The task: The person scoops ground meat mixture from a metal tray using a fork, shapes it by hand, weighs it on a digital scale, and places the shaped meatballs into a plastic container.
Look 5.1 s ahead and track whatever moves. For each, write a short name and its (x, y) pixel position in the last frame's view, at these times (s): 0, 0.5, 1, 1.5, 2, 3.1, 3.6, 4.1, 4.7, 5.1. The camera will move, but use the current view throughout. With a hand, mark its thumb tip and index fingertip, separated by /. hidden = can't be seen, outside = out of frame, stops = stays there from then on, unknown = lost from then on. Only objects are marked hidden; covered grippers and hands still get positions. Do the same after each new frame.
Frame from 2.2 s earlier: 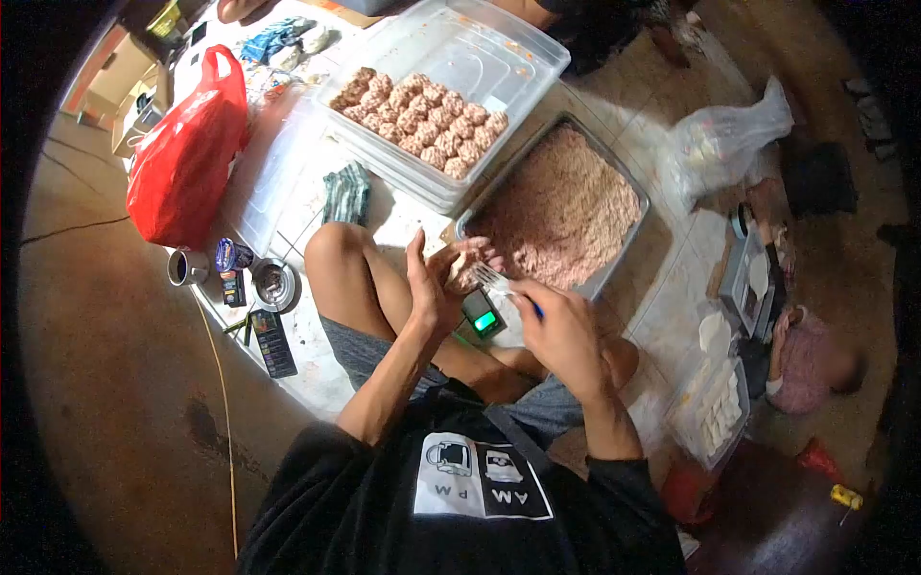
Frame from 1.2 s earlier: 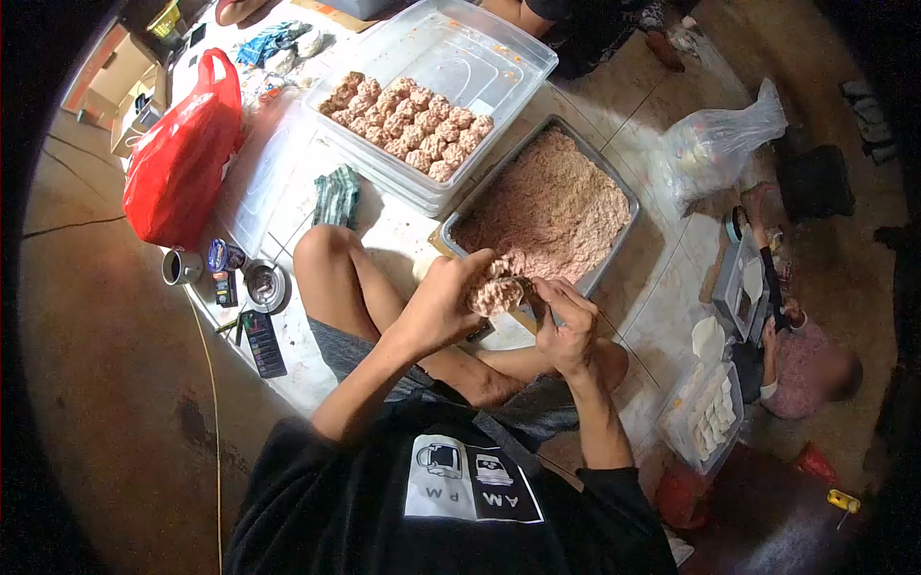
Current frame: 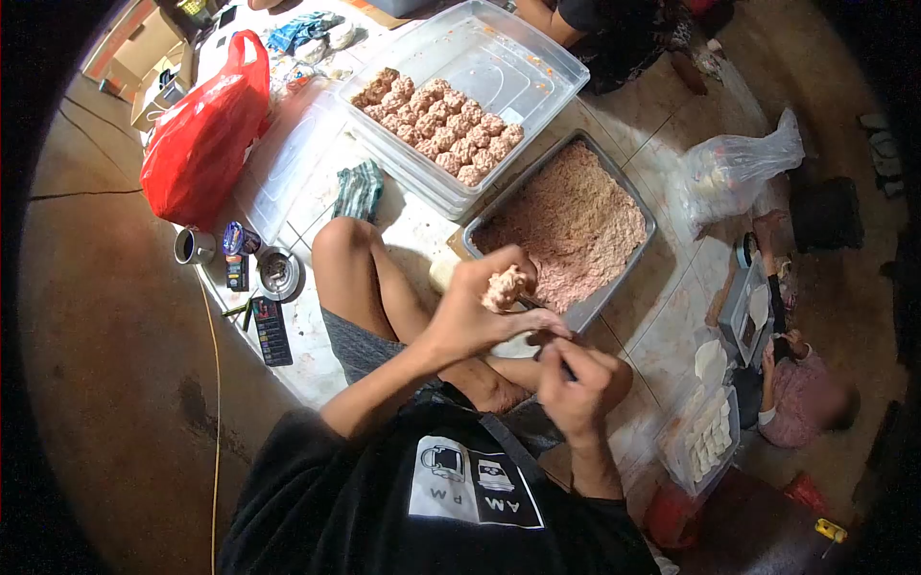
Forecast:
fork with blue handle: (558, 355) (573, 335) (549, 294) (539, 300) (544, 305) (549, 321) (581, 319) (559, 328) (570, 301) (568, 301)
meat dumpling in round wrapper: (505, 287) (501, 270) (508, 264) (512, 280) (520, 276) (521, 302) (520, 297) (524, 312) (480, 290) (474, 276)
left hand: (551, 309)/(519, 288) (539, 303)/(505, 285) (511, 284)/(498, 260) (520, 299)/(505, 279) (522, 291)/(507, 269) (525, 315)/(527, 294) (521, 319)/(531, 287) (541, 335)/(539, 312) (527, 316)/(508, 303) (526, 292)/(498, 289)
right hand: (550, 345)/(554, 339) (565, 329)/(566, 322) (569, 311)/(569, 316) (543, 321)/(552, 326) (564, 313)/(569, 320) (564, 352)/(569, 343) (581, 343)/(585, 338) (579, 356)/(586, 347) (580, 301)/(584, 294) (567, 309)/(572, 275)

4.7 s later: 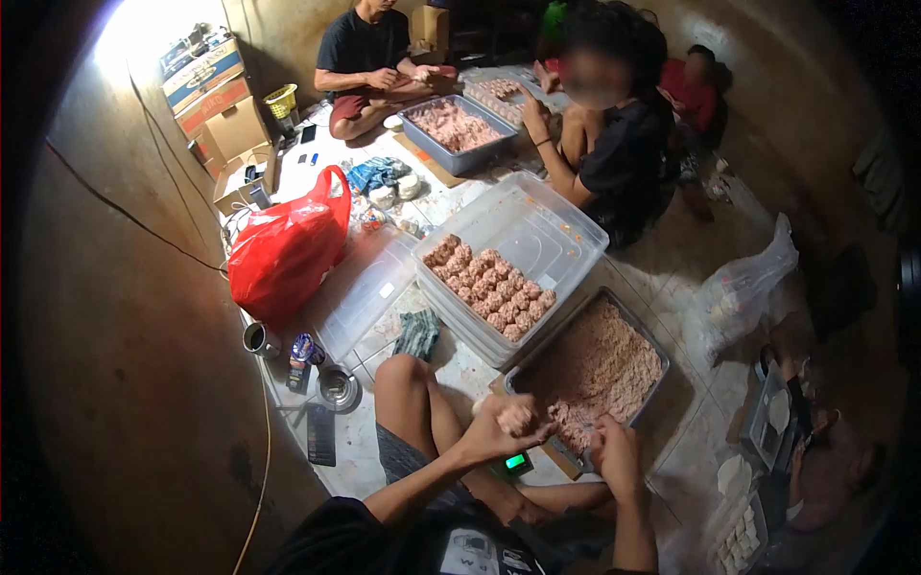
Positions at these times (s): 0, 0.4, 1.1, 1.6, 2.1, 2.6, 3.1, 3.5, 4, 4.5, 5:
fork with blue handle: (593, 436) (590, 434) (587, 436) (587, 436) (587, 436) (580, 411) (548, 396) (557, 391) (560, 387) (561, 420) (547, 429)
meat dumpling in round wrapper: (517, 418) (512, 409) (492, 252) (462, 237) (452, 242) stops
meat dumpling in round wrapper: hidden hidden hidden hidden hidden hidden hidden (485, 387) (475, 387) (538, 396) (531, 410)
left hand: (551, 436)/(537, 427) (551, 421)/(531, 418) (493, 370)/(487, 376) (495, 376)/(487, 378) (492, 417)/(494, 412) (489, 417)/(487, 413) (493, 412)/(490, 413) (493, 385)/(489, 387) (473, 366)/(484, 368) (508, 365)/(555, 385) (500, 378)/(546, 398)
right hand: (597, 430)/(601, 425) (585, 435)/(589, 408) (486, 256)/(484, 246) (451, 222)/(473, 238) (576, 368)/(586, 367) (589, 414)/(589, 413) (559, 393)/(559, 395) (548, 395)/(553, 393) (560, 388)/(559, 384) (559, 419)/(560, 412) (550, 437)/(549, 432)

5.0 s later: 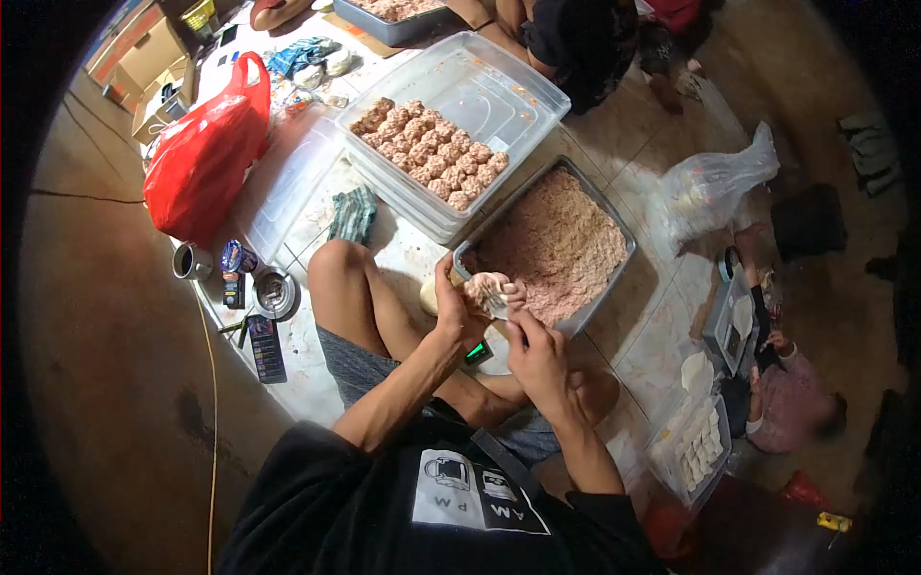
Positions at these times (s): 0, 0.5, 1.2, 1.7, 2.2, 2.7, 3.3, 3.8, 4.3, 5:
fork with blue handle: (507, 315) (483, 313) (491, 270) (514, 263) (501, 314) (530, 286) (581, 312) (549, 345) (549, 328) (548, 356)
meat dumpling in round wrapper: (486, 292) (469, 289) (443, 298) (431, 280) (466, 291) (503, 312) (513, 338) (518, 321) (497, 283) (486, 300)
left hand: (446, 255)/(503, 277) (423, 254)/(482, 275) (411, 272)/(452, 279) (396, 257)/(438, 257) (420, 260)/(477, 271) (480, 271)/(517, 278) (523, 327)/(522, 302) (530, 336)/(526, 307) (543, 322)/(523, 273) (537, 328)/(503, 308)
right hand: (510, 324)/(509, 317) (492, 319)/(490, 314) (491, 268)/(491, 265) (520, 262)/(519, 260) (510, 322)/(514, 318) (518, 294)/(522, 295) (550, 324)/(548, 333) (542, 335)/(539, 330) (561, 346)/(558, 328) (553, 356)/(548, 356)

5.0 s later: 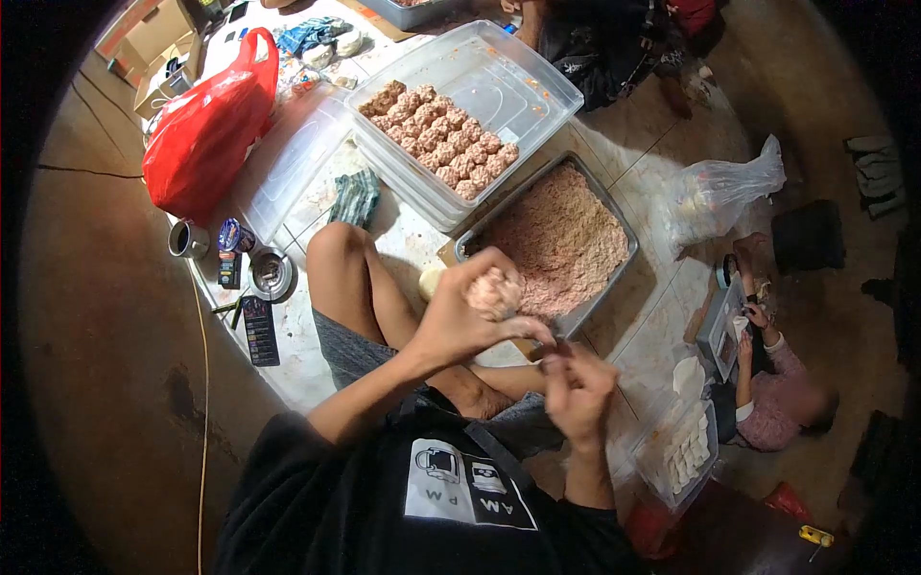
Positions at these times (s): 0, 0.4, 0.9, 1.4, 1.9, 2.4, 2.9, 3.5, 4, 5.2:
fork with blue handle: (551, 352) (543, 360) (538, 324) (534, 324) (537, 335) (541, 335) (596, 302) (535, 290) stops
meat dumpling in round wrapper: (494, 293) (499, 294) (504, 303) (511, 304) (509, 298) (483, 301) (436, 278) (488, 268) (454, 74) (411, 81)
left hand: (544, 324)/(510, 302) (544, 327)/(516, 299) (503, 325)/(499, 298) (518, 324)/(516, 300) (527, 286)/(535, 238) (513, 316)/(495, 301) (480, 291)/(465, 268) (523, 288)/(501, 256) (428, 231)/(429, 239) (442, 288)/(442, 278)
right hand: (556, 353)/(551, 352) (550, 362)/(547, 360) (552, 337)/(557, 338) (552, 336)/(552, 339) (552, 338)/(554, 353) (549, 334)/(552, 347) (605, 300)/(602, 311) (518, 292)/(519, 246) (424, 81)/(450, 76) (536, 308)/(541, 305)

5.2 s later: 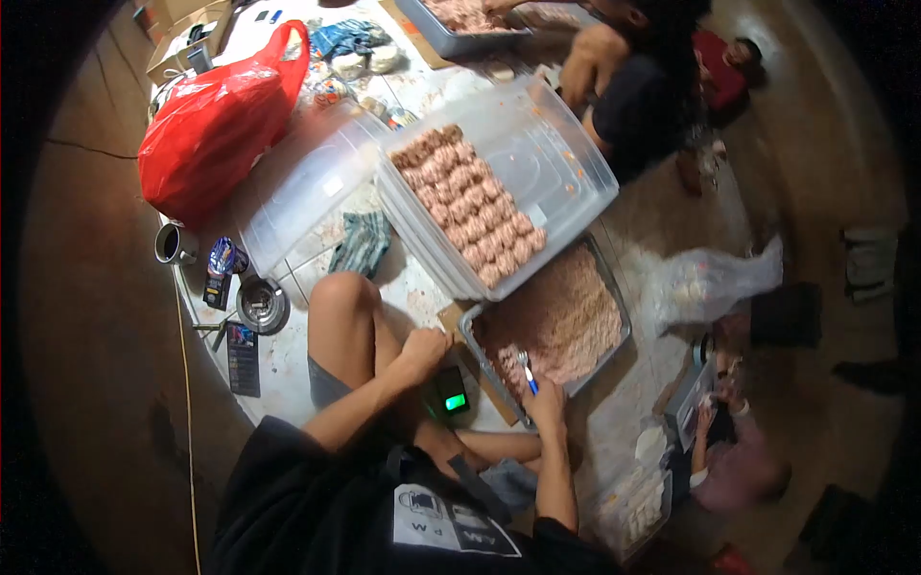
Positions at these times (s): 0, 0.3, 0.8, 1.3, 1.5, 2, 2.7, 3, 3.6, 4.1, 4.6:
fork with blue handle: (530, 375) (540, 373) (511, 353) (541, 356) (575, 371) (562, 385) (586, 399) (566, 396) (593, 433) (552, 383) (529, 337)
meat dumpling in round wrapper: hidden hidden hidden (446, 352) (435, 324) (462, 344) (450, 333) (478, 338) (483, 342) (435, 338) (438, 326)
left hand: (437, 349)/(439, 339) (437, 345)/(438, 338) (441, 347)/(444, 337) (445, 343)/(447, 339) (435, 312)/(438, 314) (461, 320)/(479, 317) (441, 309)/(463, 309) (469, 317)/(488, 317) (474, 315)/(498, 321) (455, 325)/(451, 329) (425, 300)/(448, 305)
right hand: (527, 383)/(531, 379) (532, 371)/(533, 368) (497, 347)/(493, 338) (531, 357)/(525, 343) (555, 367)/(551, 353) (556, 381)/(554, 369) (578, 396)/(576, 382) (560, 389)/(559, 377) (576, 414)/(573, 397) (547, 379)/(545, 365) (528, 340)/(526, 333)

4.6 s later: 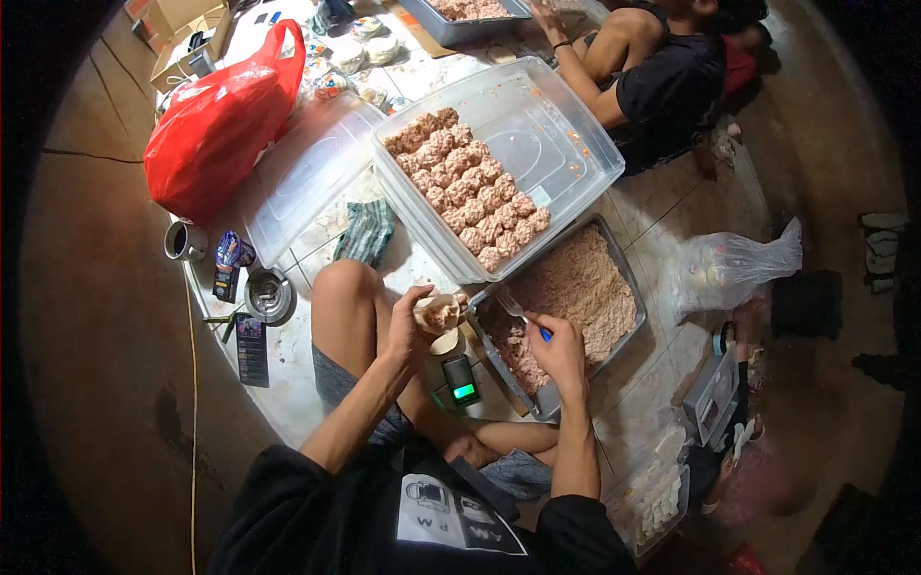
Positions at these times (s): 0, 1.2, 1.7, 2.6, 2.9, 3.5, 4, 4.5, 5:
fork with blue handle: (530, 321) (481, 375) (480, 375) (479, 376) (483, 381) (507, 318) (497, 381) (522, 403) (574, 397)
meat dumpling in round wrapper: (439, 312) (455, 339) (444, 317) (450, 342) (454, 352) (441, 341) (456, 335) (454, 338) (512, 385)
left hand: (424, 285)/(450, 291) (421, 309)/(466, 322) (424, 287)/(453, 302) (410, 299)/(469, 324) (421, 308)/(474, 334) (419, 308)/(457, 317) (410, 301)/(468, 316) (419, 300)/(473, 312) (513, 375)/(516, 355)
right hand: (533, 326)/(532, 319) (495, 401)/(491, 376) (513, 322)/(513, 313) (495, 403)/(492, 385) (494, 393)/(489, 381) (511, 319)/(513, 309) (508, 393)/(501, 375) (518, 407)/(526, 388) (552, 393)/(549, 395)

